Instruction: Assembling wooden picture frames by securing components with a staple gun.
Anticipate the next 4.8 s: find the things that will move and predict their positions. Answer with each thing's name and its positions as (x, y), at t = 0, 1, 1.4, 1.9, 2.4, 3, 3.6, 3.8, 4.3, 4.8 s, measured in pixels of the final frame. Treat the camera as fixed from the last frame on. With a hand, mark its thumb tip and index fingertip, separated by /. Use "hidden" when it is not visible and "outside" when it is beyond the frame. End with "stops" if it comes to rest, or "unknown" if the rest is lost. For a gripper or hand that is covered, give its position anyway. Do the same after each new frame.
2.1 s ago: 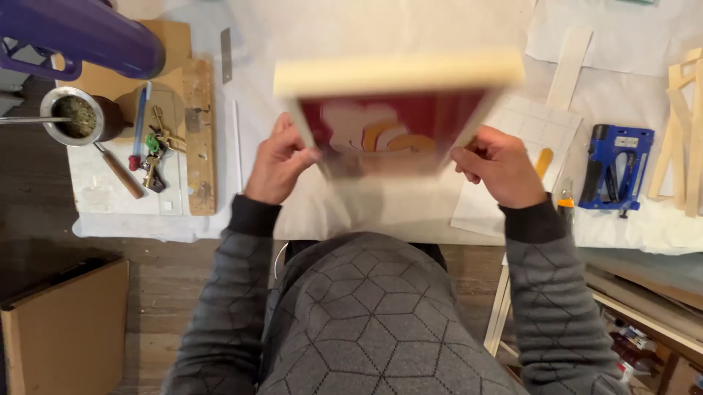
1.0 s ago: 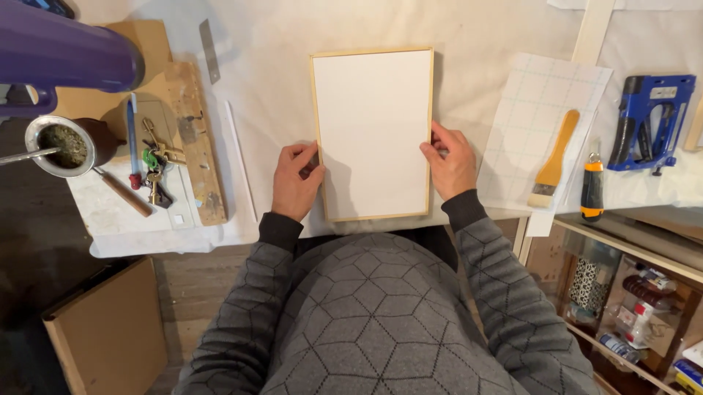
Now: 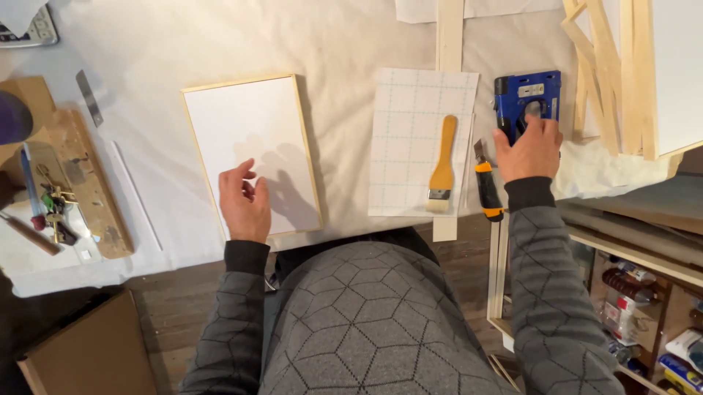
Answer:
blue staple gun: (528, 114) (402, 171) (393, 162) (360, 149) (261, 122) (249, 118) (250, 121) (250, 120) (267, 189) (265, 202)
worn wooden block: (92, 183) (106, 174) (110, 171) (204, 145) (201, 137) (209, 131) (208, 133) (210, 132) (212, 149) (209, 145)
left hand: (261, 182)/(253, 162) (131, 196)/(79, 181) (123, 195)/(104, 181) (215, 169)/(192, 151) (213, 140)/(177, 121) (216, 136)/(186, 113) (217, 138)/(187, 115) (218, 137)/(187, 115) (233, 205)/(206, 181) (232, 205)/(204, 180)
right hand: (497, 134)/(527, 119) (380, 171)/(386, 168) (370, 167)/(373, 160) (341, 165)/(344, 154) (240, 138)/(252, 124) (229, 134)/(242, 121) (235, 132)/(251, 124) (234, 131)/(249, 123) (253, 204)/(265, 190) (258, 216)/(266, 201)

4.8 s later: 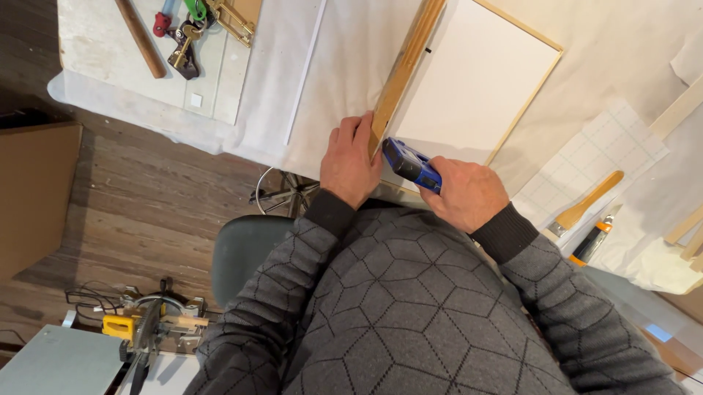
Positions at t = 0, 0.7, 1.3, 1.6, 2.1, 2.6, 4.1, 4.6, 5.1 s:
blue staple gun: (422, 171) (428, 169) (491, 188) (446, 183) (419, 177) (494, 92) (503, 88) (496, 88) (502, 91)
worn wooden block: (402, 75) (403, 74) (671, 137) (554, 151) (511, 127) (502, 129) stops
left hand: (379, 153)/(369, 110) (380, 150)/(374, 114) (471, 198)/(461, 203) (423, 199)/(429, 198) (421, 184)/(421, 171) (495, 102)/(498, 86) (499, 97)/(501, 83) (489, 96)/(486, 85) (488, 97)/(490, 85)
right hand: (423, 188)/(436, 176) (419, 186)/(441, 171) outside/(671, 83) (543, 154)/(557, 164) (491, 126)/(524, 118) (500, 110)/(523, 112) (504, 110)/(529, 107) (505, 111)/(528, 109) (496, 125)/(527, 117)

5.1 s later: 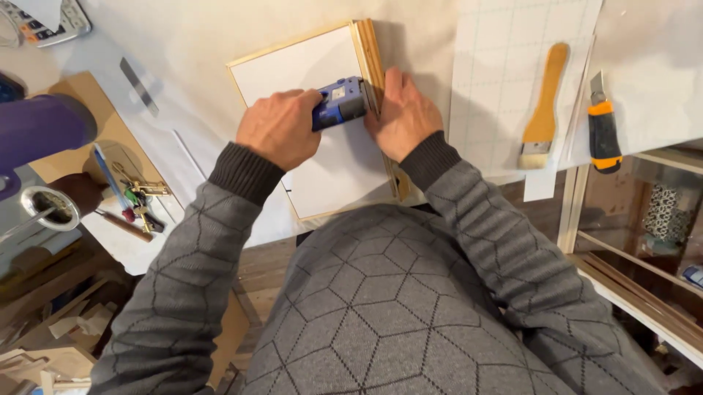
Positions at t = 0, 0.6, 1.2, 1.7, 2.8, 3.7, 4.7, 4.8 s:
blue staple gun: (315, 111) (341, 194) (339, 193) (339, 192) (314, 174) (290, 140) (276, 121) (277, 120)
worn wooden block: (380, 108) (381, 117) (377, 113) (377, 110) (297, 30) (300, 32) (294, 20) (294, 19)
left hand: (309, 124)/(309, 111) (339, 209)/(336, 192) (337, 204)/(336, 190) (340, 201)/(335, 193) (334, 193)/(320, 172) (257, 76)/(249, 32) (246, 68)/(245, 28) (247, 68)/(246, 29)
right hand: (373, 111)/(392, 82) (382, 168)/(404, 160) (382, 167)/(400, 157) (378, 165)/(400, 158) (345, 24)/(330, 5) (275, 148)/(295, 139) (265, 133)/(286, 125) (265, 132)/(286, 123)

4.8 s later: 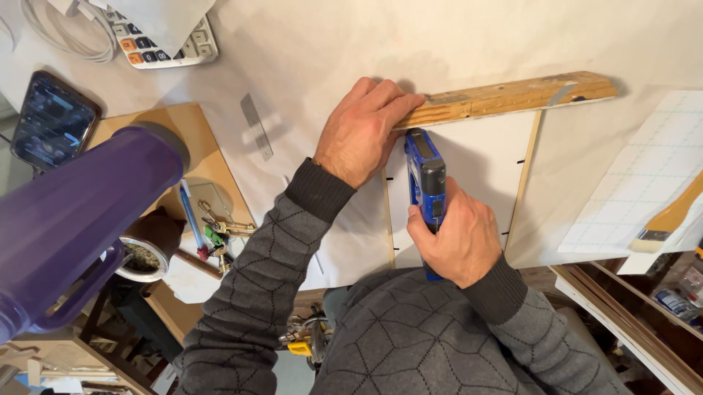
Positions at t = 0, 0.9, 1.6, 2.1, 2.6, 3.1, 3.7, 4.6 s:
blue staple gun: (427, 196) (499, 215) (498, 196) (501, 196) (547, 228) (591, 242) (554, 236) (436, 215)
worn wooden block: (488, 100) (494, 105) (477, 112) (478, 112) (489, 102) (356, 285) (427, 267) (426, 254)
left hand: (400, 131)/(421, 95) (443, 140)/(455, 93) (473, 118)/(489, 93) (473, 121)/(493, 94) (469, 115)/(490, 94) (365, 279)/(339, 269) (449, 267)/(389, 256) (415, 255)/(411, 244)
right hand: (412, 208)/(435, 200) (485, 227)/(500, 211) (484, 211)/(503, 193) (485, 210)/(505, 188) (537, 238)/(540, 220) (584, 248)/(573, 235) (566, 249)/(553, 228) (449, 235)/(436, 216)

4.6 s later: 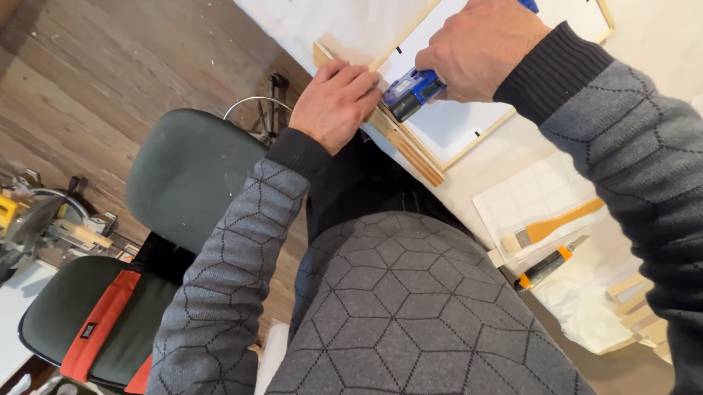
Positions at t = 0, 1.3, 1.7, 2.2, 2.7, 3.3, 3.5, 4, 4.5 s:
blue staple gun: (450, 66) (486, 112) (485, 113) (486, 114) (483, 115) (587, 90) (526, 48) (439, 3) (441, 14)
worn wooden block: (379, 114) (370, 116) (371, 113) (372, 111) (372, 111) (365, 50) outside outside outside
left hand: (369, 105)/(377, 90) (393, 142)/(405, 123) (401, 146)/(408, 131) (401, 144)/(408, 130) (402, 143)/(406, 132) (364, 66)/outside outside outside (470, 88)/(486, 32)
right hand: (435, 100)/(445, 70) (471, 134)/(478, 113) (468, 134)/(477, 113) (466, 135)/(472, 115) (463, 132)/(473, 111) (539, 89)/(523, 81) (446, 73)/(452, 49) (360, 24)/(396, 22) (521, 142)/(525, 137)

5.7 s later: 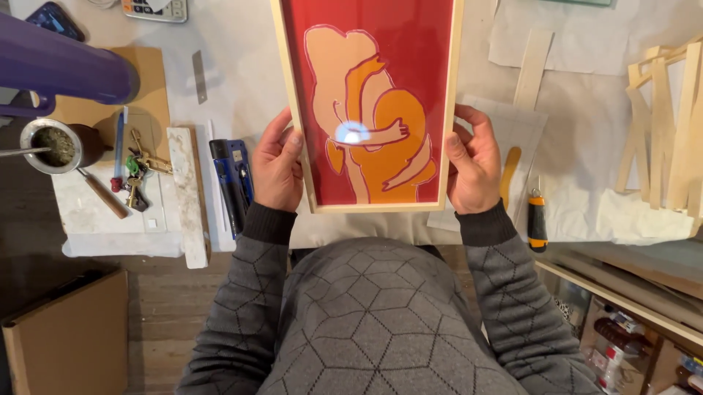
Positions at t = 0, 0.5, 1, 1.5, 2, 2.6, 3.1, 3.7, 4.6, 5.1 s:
wooden picture frame with red artwork: (371, 93) (372, 98) (381, 130) (393, 109) (395, 101) (378, 150) (414, 149) (549, 135) (530, 221) (485, 96)
left hand: (298, 132)/(293, 106) (296, 134)/(296, 108) (302, 134)/(307, 109) (309, 123)/(315, 96) (309, 115)/(313, 91) (315, 140)/(327, 138) (354, 137)/(364, 131) (470, 148)/(475, 135) (507, 184)/(521, 158) (494, 173)/(458, 102)
right hand: (452, 133)/(452, 108) (450, 137)/(452, 112) (556, 97)/(442, 83) (540, 124)/(444, 113) (515, 164)/(433, 162) (428, 207)/(412, 193) (447, 247)/(438, 221) (633, 248)/(561, 218) (543, 189)/(489, 183) (488, 179)/(506, 130)

